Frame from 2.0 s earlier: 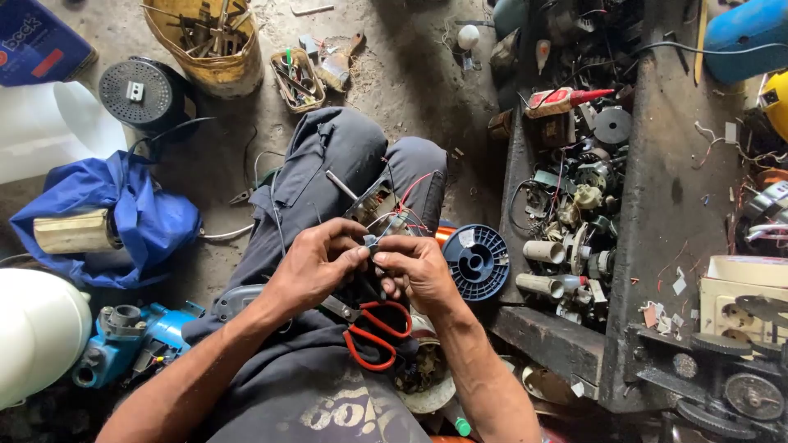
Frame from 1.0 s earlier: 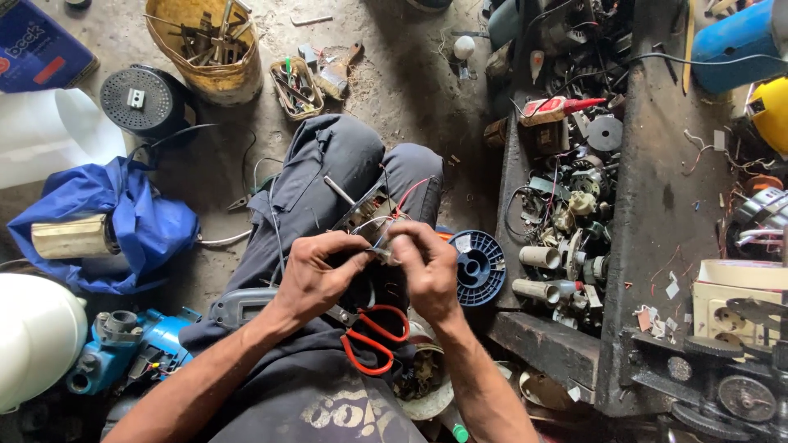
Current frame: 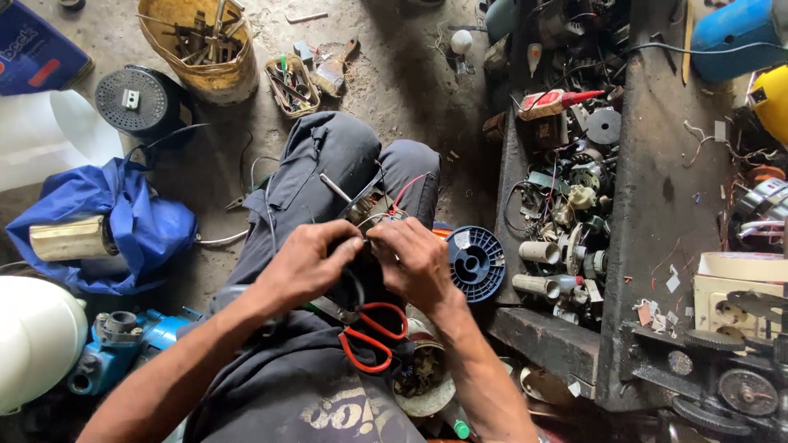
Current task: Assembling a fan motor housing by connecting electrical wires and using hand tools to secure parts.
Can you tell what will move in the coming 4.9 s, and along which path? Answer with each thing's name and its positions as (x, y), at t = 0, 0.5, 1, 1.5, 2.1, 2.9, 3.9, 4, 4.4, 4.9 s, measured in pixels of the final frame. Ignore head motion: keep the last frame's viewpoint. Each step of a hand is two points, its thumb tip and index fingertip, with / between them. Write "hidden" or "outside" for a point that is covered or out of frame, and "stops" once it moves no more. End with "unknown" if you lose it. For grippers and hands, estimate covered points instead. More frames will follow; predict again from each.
right hand: (377, 234)/(367, 234) (373, 247)/(368, 244) (369, 239)/(370, 236) (377, 246)/(370, 249) (375, 242)/(386, 237) (370, 243)/(367, 240) (375, 250)/(383, 239) (377, 250)/(389, 240) (370, 244)/(373, 243) (371, 245)/(372, 245)

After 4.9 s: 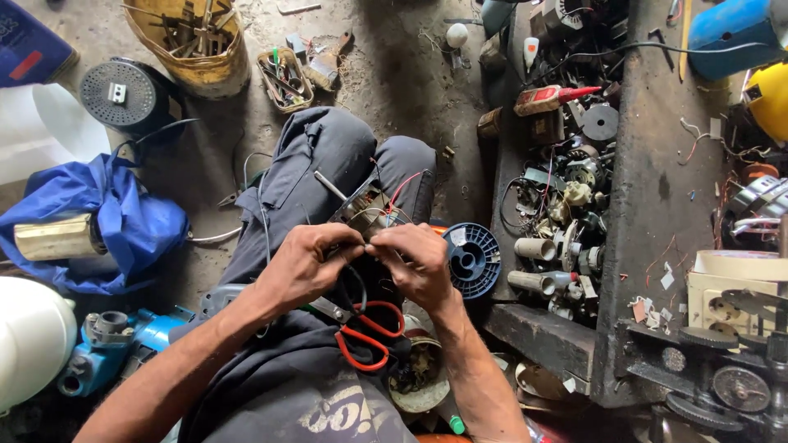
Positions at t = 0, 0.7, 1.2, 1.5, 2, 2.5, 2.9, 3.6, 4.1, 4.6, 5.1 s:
black power cable: (356, 281) (363, 282) (354, 281) (350, 280) (361, 291) (366, 293) (384, 282) (386, 284) (385, 284) (384, 285) (380, 293)
left hand: (357, 250)/(365, 250) (354, 256)/(357, 251) (350, 253)/(353, 248) (346, 254)/(350, 251) (360, 260)/(365, 259) (375, 253)/(385, 253) (389, 253)/(398, 251) (393, 253)/(403, 250) (388, 250)/(398, 247) (387, 251)/(395, 250) (381, 274)/(401, 260)
right hand: (367, 243)/(368, 243) (370, 246)/(369, 244) (367, 254)/(368, 253) (356, 251)/(356, 232) (410, 211)/(406, 201) (402, 240)/(403, 239) (402, 262)/(396, 258) (404, 256)/(403, 259) (404, 252)/(409, 242) (396, 256)/(397, 249) (395, 259)/(391, 265)

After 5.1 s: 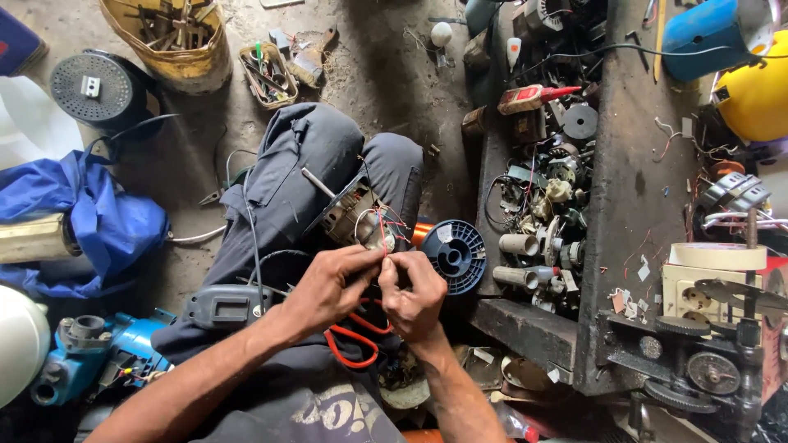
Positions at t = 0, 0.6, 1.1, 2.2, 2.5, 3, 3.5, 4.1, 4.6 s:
red-handled scissors: (345, 330) (345, 330) (345, 330) (345, 330) (345, 330) (345, 330) (345, 330) (348, 317) (366, 323)
black power cable: (373, 289) (375, 282) (373, 281) (368, 284) (373, 279) (373, 281) (362, 284) (360, 277) (394, 272)
left hand: (374, 270)/(393, 256) (370, 264)/(390, 253) (364, 264)/(384, 253) (363, 263)/(380, 255) (362, 263)/(375, 261) (360, 265)/(374, 261) (345, 255)/(360, 246) (354, 242)/(356, 237) (312, 288)/(328, 275)
right hand: (387, 254)/(384, 261) (386, 252)/(387, 247) (380, 256)/(383, 256) (382, 255)/(379, 266) (376, 252)/(376, 251) (373, 254)/(374, 248) (387, 256)/(381, 253) (353, 330)/(360, 306) (371, 344)/(380, 318)

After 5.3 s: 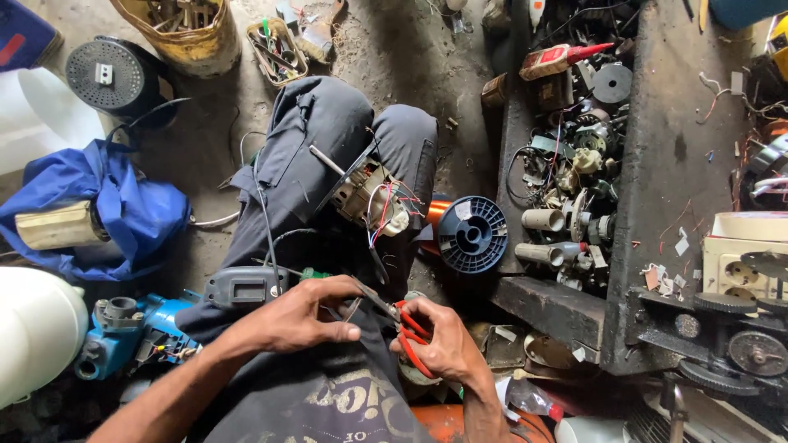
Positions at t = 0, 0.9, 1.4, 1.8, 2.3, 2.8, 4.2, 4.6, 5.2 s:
red-handled scissors: (401, 320) (413, 279) (403, 277) (366, 334) (398, 335) (396, 338) (356, 295) stops
roll of black electrical tape: (350, 308) (365, 286) (354, 288) (343, 319) (340, 332) (347, 333) hidden hidden hidden
black power cable: (378, 263) (378, 263) (378, 263) (378, 263) (378, 263) (378, 263) hidden (395, 259) (390, 251)
strip of black electrical tape: hidden hidden hidden hidden (354, 312) (363, 304) (422, 252) (408, 236) (391, 216)
left hand: (357, 338)/(366, 298) (369, 324)/(370, 275) (358, 280)/(359, 285) (344, 285)/(348, 284) (356, 292)/(371, 276) (354, 288)/(363, 282) (411, 251)/(395, 217) (393, 223)/(377, 220) (381, 213)/(386, 208)
right hand: (395, 349)/(404, 326) (376, 308)/(389, 292) (364, 304)/(379, 290) (352, 352)/(366, 340) (384, 376)/(400, 321) (377, 364)/(420, 336) (420, 262)/(418, 259) (416, 214)/(414, 214) (395, 217)/(394, 216)

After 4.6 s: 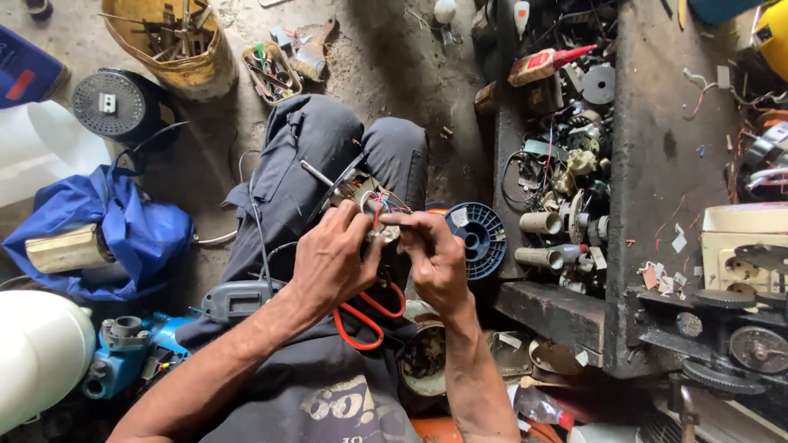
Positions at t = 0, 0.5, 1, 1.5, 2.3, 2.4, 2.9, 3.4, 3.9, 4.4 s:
black power cable: (378, 271) (371, 263) (366, 266) (359, 265) (356, 271) (356, 273) (348, 275) (344, 282) (343, 291) (341, 283)
strip of black electrical tape: (399, 247) (380, 228) (371, 223) (368, 227) (361, 231) (362, 233) (358, 234) (353, 239) (358, 244) (353, 221)
left hand: (383, 235)/(367, 233) (369, 225)/(374, 221) (352, 230)/(361, 229) (353, 226)/(360, 226) (355, 231)/(358, 230) (357, 236)/(361, 234) (354, 237)/(355, 219) (348, 238)/(355, 230) (354, 249)/(357, 238) (342, 236)/(351, 223)
right hand: (403, 226)/(401, 225) (384, 229)/(383, 228) (369, 202)/(367, 199) (374, 228)/(371, 224) (373, 229)/(375, 233) (373, 230)/(372, 232) (366, 238)/(358, 231) (360, 244)/(356, 243) (360, 239)/(369, 256) (359, 230)/(356, 237)

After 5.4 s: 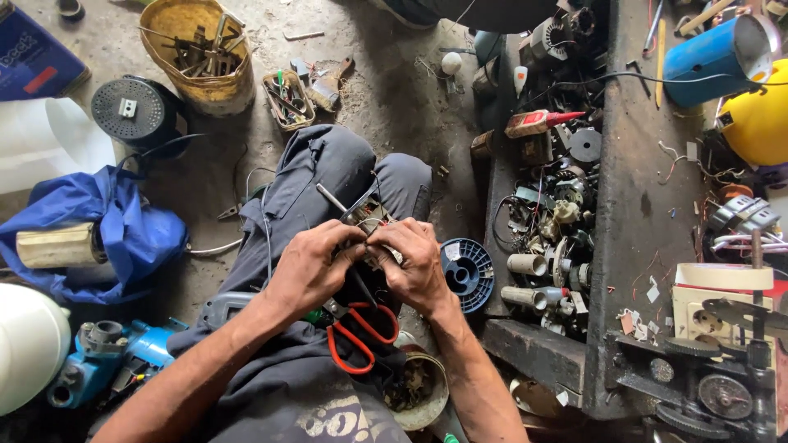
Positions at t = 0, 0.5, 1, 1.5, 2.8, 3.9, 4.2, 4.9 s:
left hand: (361, 248)/(364, 238) (356, 240)/(358, 242) (358, 247)/(354, 245) (353, 246)/(350, 244) (355, 240)/(352, 241) (359, 246)/(356, 244) (358, 245)/(354, 244) (359, 257)/(344, 251)
right hand: (366, 244)/(366, 242) (369, 240)/(360, 242) (364, 243)/(381, 230) (364, 240)/(360, 238) (368, 242)/(374, 238) (368, 245)/(372, 242) stops

